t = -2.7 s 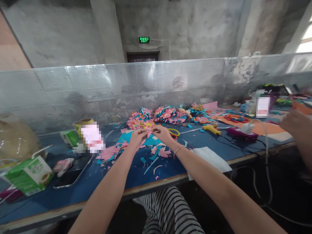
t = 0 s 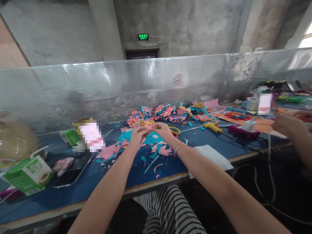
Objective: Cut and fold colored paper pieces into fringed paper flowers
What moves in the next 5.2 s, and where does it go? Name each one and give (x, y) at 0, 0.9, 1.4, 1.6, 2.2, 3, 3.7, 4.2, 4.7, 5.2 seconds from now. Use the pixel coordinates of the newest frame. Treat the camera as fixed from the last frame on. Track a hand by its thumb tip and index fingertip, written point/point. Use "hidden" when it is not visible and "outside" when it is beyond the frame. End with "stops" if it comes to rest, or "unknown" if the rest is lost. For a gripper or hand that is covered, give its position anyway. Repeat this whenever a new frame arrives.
left hand: (150, 130)/(146, 128) (148, 129)/(147, 130) (148, 128)/(148, 131) (148, 128)/(147, 131) (148, 130)/(147, 130) (148, 129)/(144, 129) (149, 130)/(146, 130) (147, 132)/(144, 130) (148, 133)/(146, 129) (145, 133)/(145, 129)

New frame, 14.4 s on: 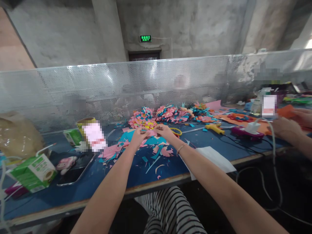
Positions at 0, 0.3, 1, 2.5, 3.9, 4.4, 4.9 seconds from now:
small pink paper piece: (151, 133) (151, 133) (151, 133) (149, 134) (142, 128) stops
scissors with yellow and red handles: (175, 131) (175, 131) (175, 131) (175, 131) (160, 136) stops
left hand: (151, 132)/(148, 131) (151, 132)/(148, 131) (152, 133)/(148, 132) (150, 132)/(149, 131) (145, 127)/(145, 129) stops
right hand: (154, 131)/(155, 130) (154, 130)/(154, 130) (154, 130)/(154, 131) (152, 132)/(151, 132) (155, 137)/(154, 133) (156, 137)/(155, 136) (156, 137)/(157, 136)

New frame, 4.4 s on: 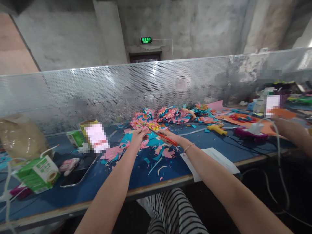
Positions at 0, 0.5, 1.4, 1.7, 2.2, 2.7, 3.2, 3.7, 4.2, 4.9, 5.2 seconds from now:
small pink paper piece: (145, 129) (146, 131) (146, 131) (146, 132) (147, 132) (147, 132) (148, 132) (147, 131) (148, 132) (151, 134) (153, 133)
scissors with yellow and red handles: (164, 136) (163, 137) (164, 138) (164, 138) (164, 138) (164, 138) (163, 139) (165, 135) (175, 134) stops
left hand: (148, 129)/(148, 131) (148, 129)/(148, 130) (148, 130)/(148, 131) (149, 130)/(149, 131) (149, 131)/(149, 132) (149, 131)/(149, 132) (149, 132)/(149, 131) (148, 133)/(147, 131) (150, 133)/(148, 135) stops
right hand: (158, 138)/(157, 137) (158, 138)/(159, 138) (157, 137)/(162, 139) (158, 137)/(161, 140) (158, 138)/(161, 139) (157, 138)/(161, 139) (154, 140)/(157, 140) (166, 136)/(167, 131) (152, 130)/(155, 136) (152, 133)/(154, 135) (155, 133)/(156, 133)

